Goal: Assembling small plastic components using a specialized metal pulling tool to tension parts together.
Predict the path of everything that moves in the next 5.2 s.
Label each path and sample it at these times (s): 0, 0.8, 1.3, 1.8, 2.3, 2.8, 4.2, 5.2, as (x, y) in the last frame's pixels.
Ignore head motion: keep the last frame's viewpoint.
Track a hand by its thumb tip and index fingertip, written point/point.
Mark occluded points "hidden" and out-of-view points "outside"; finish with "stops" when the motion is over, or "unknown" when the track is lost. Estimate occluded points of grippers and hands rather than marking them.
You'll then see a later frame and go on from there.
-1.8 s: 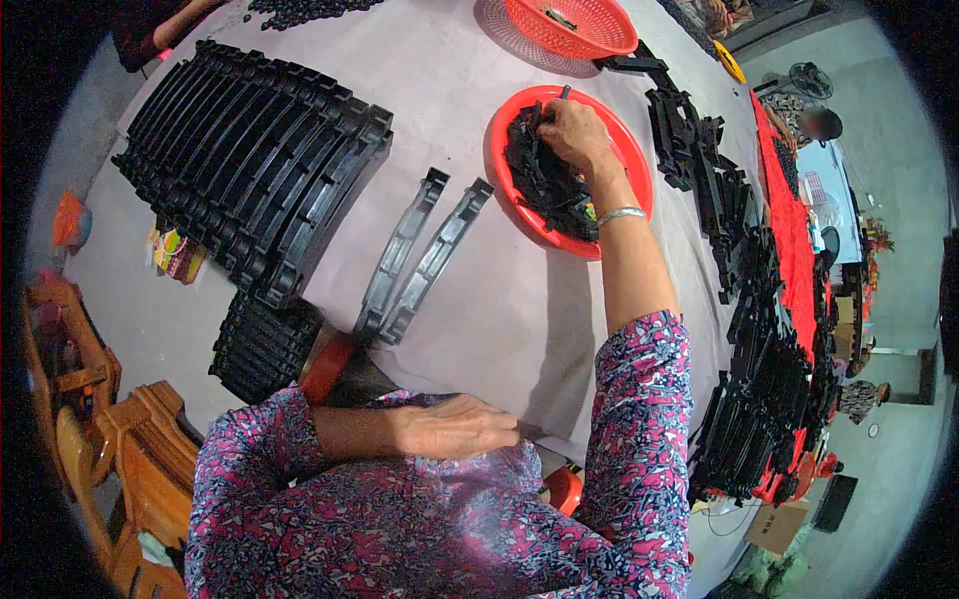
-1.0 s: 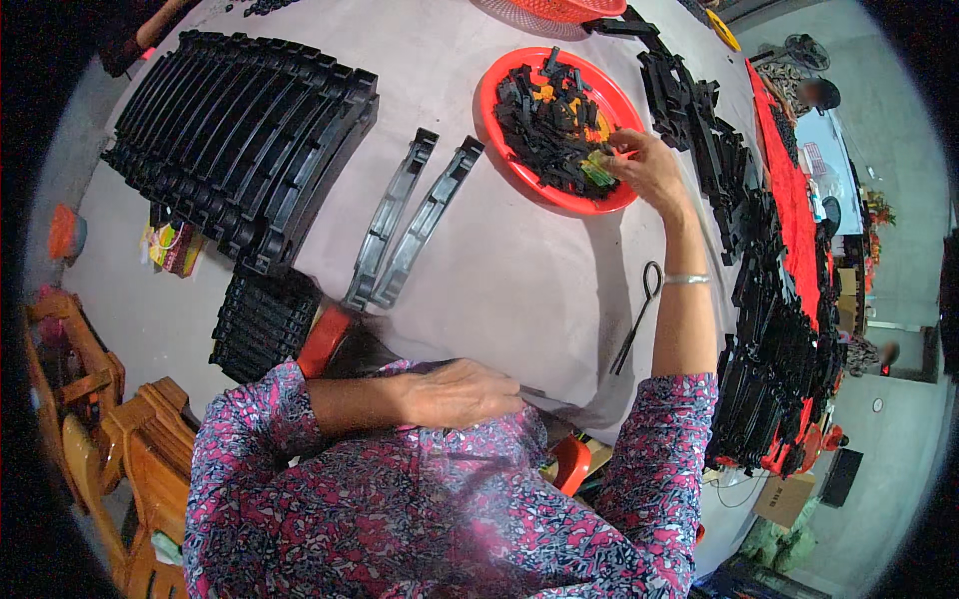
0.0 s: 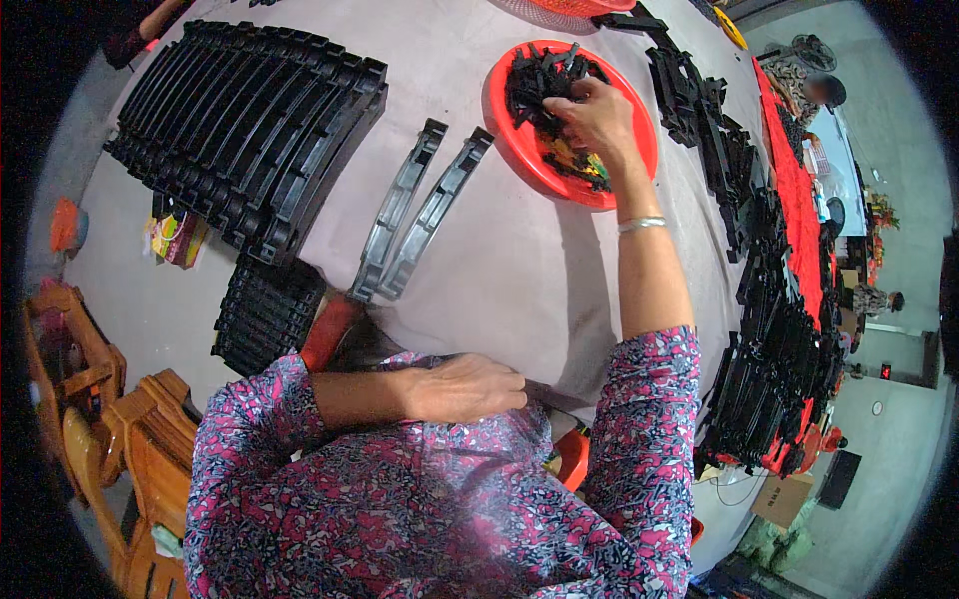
bunch of long black plastic pieces: (676, 96) (676, 96) (676, 96) (676, 96) (676, 96) (676, 107) (720, 344) (720, 344)
bunch of long black plastic pieces: (632, 19) (632, 19) (632, 19) (632, 19) (632, 19) (632, 19) (650, 26) (673, 54)
left hand: (498, 410)/(504, 402) (499, 410)/(507, 403) (496, 411)/(506, 403) (501, 418)/(525, 410) (508, 336)/(523, 319) (477, 380)/(502, 348) (488, 365)/(508, 344) (477, 384)/(503, 341)
right hand: (552, 101)/(569, 96) (575, 162)/(573, 157) (601, 114)/(602, 119) (685, 226)/(682, 225) (719, 163)/(741, 174) (655, 73)/(685, 66) (665, 56)/(679, 30) (659, 59)/(675, 68)

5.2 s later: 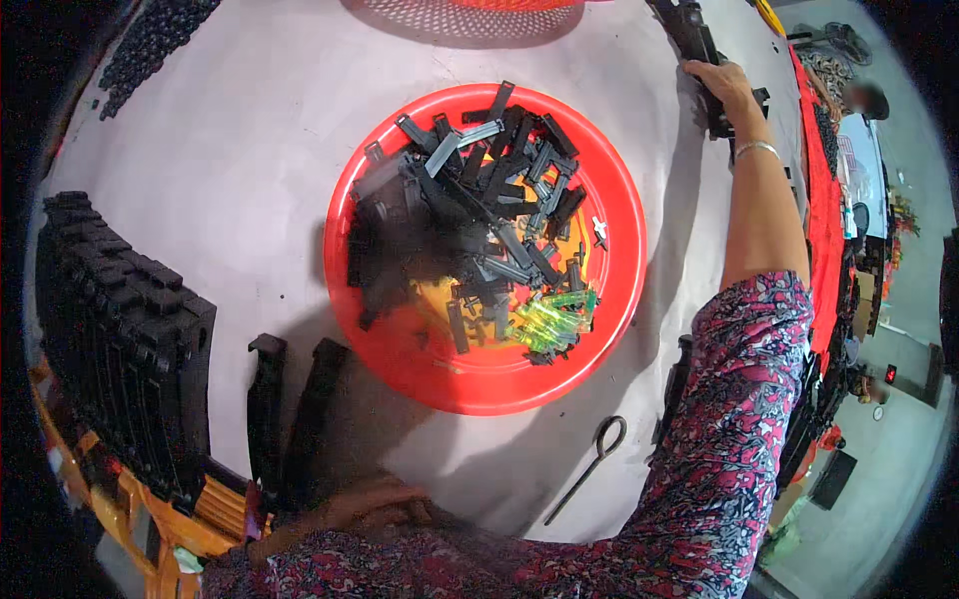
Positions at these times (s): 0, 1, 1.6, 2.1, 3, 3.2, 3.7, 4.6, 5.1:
metal pulling tool with loop handle: (589, 467) (589, 467) (589, 467) (589, 467) (589, 467) (589, 467) (589, 467) (589, 467) (600, 446)
long black plastic handle piece: hidden hidden hidden hidden (656, 476) (649, 469) (500, 532) (436, 530) (455, 499)
bunch of long black plastic pieces: (698, 48) (686, 32) (751, 224) (686, 366) stops
left hand: (403, 523)/(423, 496) (402, 520)/(422, 494) (418, 519)/(437, 500) (418, 537)/(434, 537) (420, 544)/(436, 539) (422, 549)/(440, 545) (439, 565)/(454, 566) (418, 542)/(427, 553) (419, 483)/(429, 479)
right hand: (679, 59)/(701, 69) (673, 46)/(703, 60) (721, 288)/(738, 298) (686, 401)/(712, 393) (631, 436)/(665, 440) (629, 445)/(658, 450) (519, 487)/(550, 470) (539, 464)/(553, 452) (596, 453)/(606, 441)

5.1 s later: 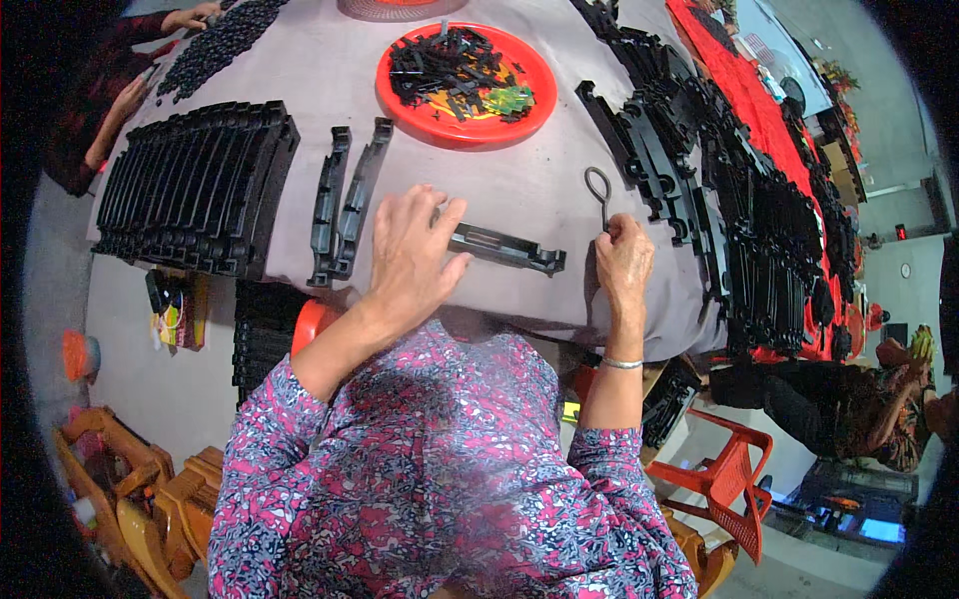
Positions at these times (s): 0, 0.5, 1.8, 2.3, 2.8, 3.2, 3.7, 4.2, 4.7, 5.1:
metal pulling tool with loop handle: (604, 216) (600, 233) (595, 230) (594, 232) (594, 234) (567, 211) stops
long black plastic handle piece: (491, 244) (502, 257) (507, 262) (505, 263) (505, 262) (510, 255) (522, 240) (502, 252) (493, 249) (494, 246)
small green level vial: hidden hidden hidden hidden (586, 145) (586, 145) (583, 135) (532, 251) (501, 244) (497, 243)
left hand: (459, 256)/(461, 204) (467, 265)/(478, 231) (472, 274)/(486, 239) (469, 272)/(483, 240) (468, 275)/(481, 240) (474, 262)/(486, 228) (482, 247)/(500, 217) (474, 259)/(490, 235) stops
right hand: (609, 236)/(612, 224) (607, 259)/(616, 248) (612, 263)/(621, 255) (610, 263)/(617, 250) (610, 260)/(617, 251) (608, 216)/(614, 210) (583, 137)/(592, 134) (556, 257)/(547, 243) (531, 250)/(520, 236) (524, 241)/(514, 230)

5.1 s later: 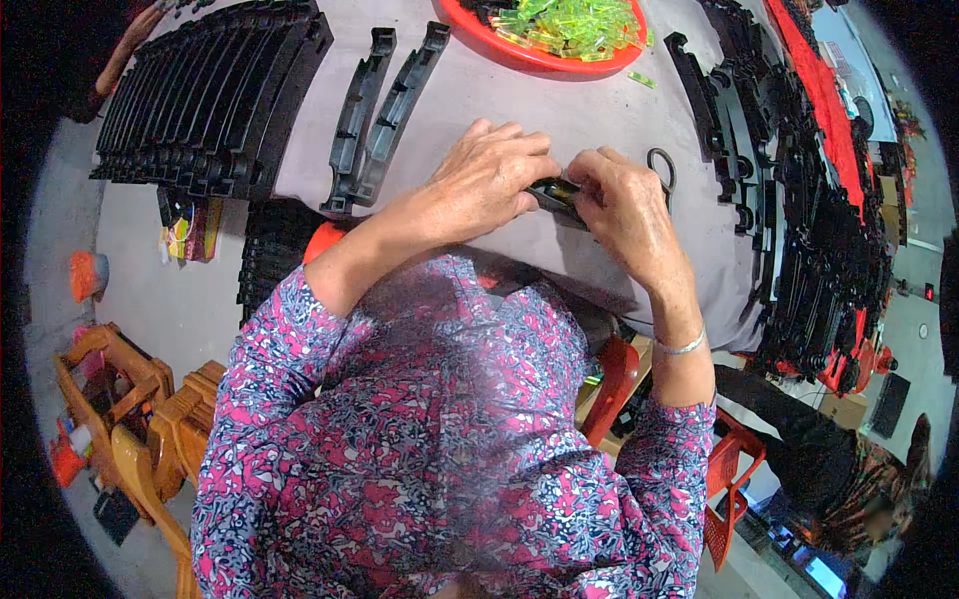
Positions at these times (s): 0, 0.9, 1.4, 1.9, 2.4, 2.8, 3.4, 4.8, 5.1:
long black plastic handle piece: (551, 192) (549, 191) (565, 203) (557, 201) (559, 210) (563, 211) stops
left hand: (528, 201)/(550, 172) (530, 195)/(550, 170) (525, 200)/(549, 174) (520, 208)/(540, 175) (550, 226)/(572, 200) (552, 226)/(574, 203) (557, 224)/(568, 210) (576, 195)/(579, 188) (581, 199)/(582, 185)
right hand: (588, 194)/(580, 178) (573, 187)/(574, 177) (673, 207)/(673, 207) (656, 141)/(656, 141) (615, 59)/(617, 53) (521, 5)/outside (492, 14)/(499, 11) (602, 202)/(608, 193) (611, 198)/(612, 207)

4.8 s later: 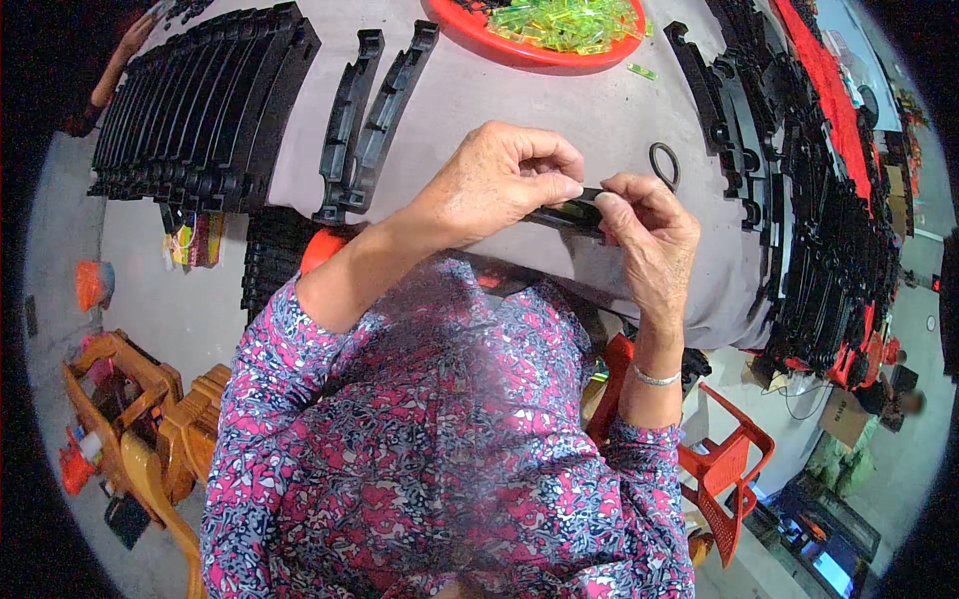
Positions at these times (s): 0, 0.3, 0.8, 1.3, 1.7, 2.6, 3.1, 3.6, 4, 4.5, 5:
metal pulling tool with loop handle: (667, 171) (667, 171) (667, 171) (667, 171) (667, 171) (667, 171) (667, 171) (667, 171) (667, 203) (676, 191) (711, 213)
long black plastic handle piece: (560, 214) (560, 214) (556, 216) (554, 218) (558, 219) (572, 212) (570, 212) (574, 209) (582, 212) stops
small black plastic clip: (590, 195) (597, 194) (577, 217) (567, 216) (572, 215) (581, 210) (575, 213) (590, 213) (602, 213) (602, 214) hidden
left hand: (572, 192)/(576, 185) (578, 196)/(579, 182) (527, 228)/(536, 191) (527, 231)/(538, 195) (532, 235)/(550, 200) (529, 232)/(553, 216) (534, 230)/(556, 214) (538, 237)/(566, 217) (553, 243)/(581, 213) (552, 238)/(577, 214) (544, 240)/(582, 211)
right hand: (601, 198)/(607, 189) (609, 195)/(611, 204) (600, 214)/(600, 232) (592, 215)/(598, 237) (597, 216)/(606, 232) (597, 222)/(610, 215) (577, 233)/(581, 213) (587, 233)/(594, 216) (655, 177)/(677, 183) (667, 163)/(674, 177) (792, 180)/(747, 217)

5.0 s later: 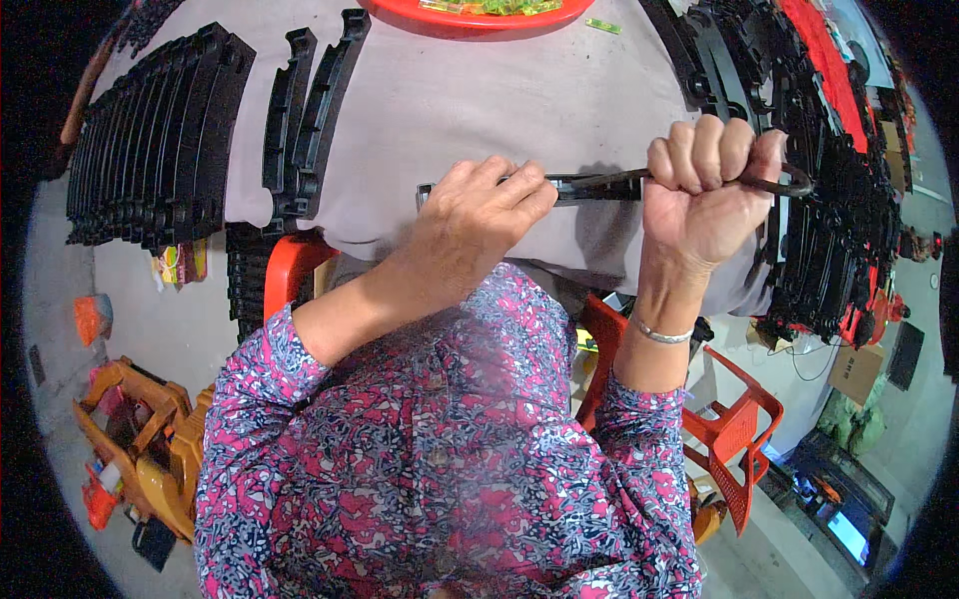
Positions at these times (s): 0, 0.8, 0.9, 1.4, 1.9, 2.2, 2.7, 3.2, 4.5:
metal pulling tool with loop handle: (689, 178) (638, 195) (650, 181) (660, 179) (666, 181) (661, 177) (652, 181) (650, 171) (633, 164)
long black plastic handle piece: (545, 190) (542, 197) (546, 196) (548, 197) (547, 199) (547, 193) (528, 195) (536, 182) (525, 182)
left hand: (508, 222)/(546, 186) (520, 225)/(542, 200) (510, 231)/(546, 200) (517, 226)/(555, 195) (516, 223)/(546, 194) (514, 215)/(546, 189) (506, 219)/(533, 192) (505, 203)/(537, 181) (499, 197)/(533, 179)
right hand: (785, 134)/(734, 179) (666, 153)/(646, 199) (690, 143)/(660, 189) (706, 146)/(673, 186) (714, 148)/(677, 185) (716, 148)/(679, 182) (704, 150)/(656, 183) (705, 144)/(636, 175) (694, 140)/(627, 163)

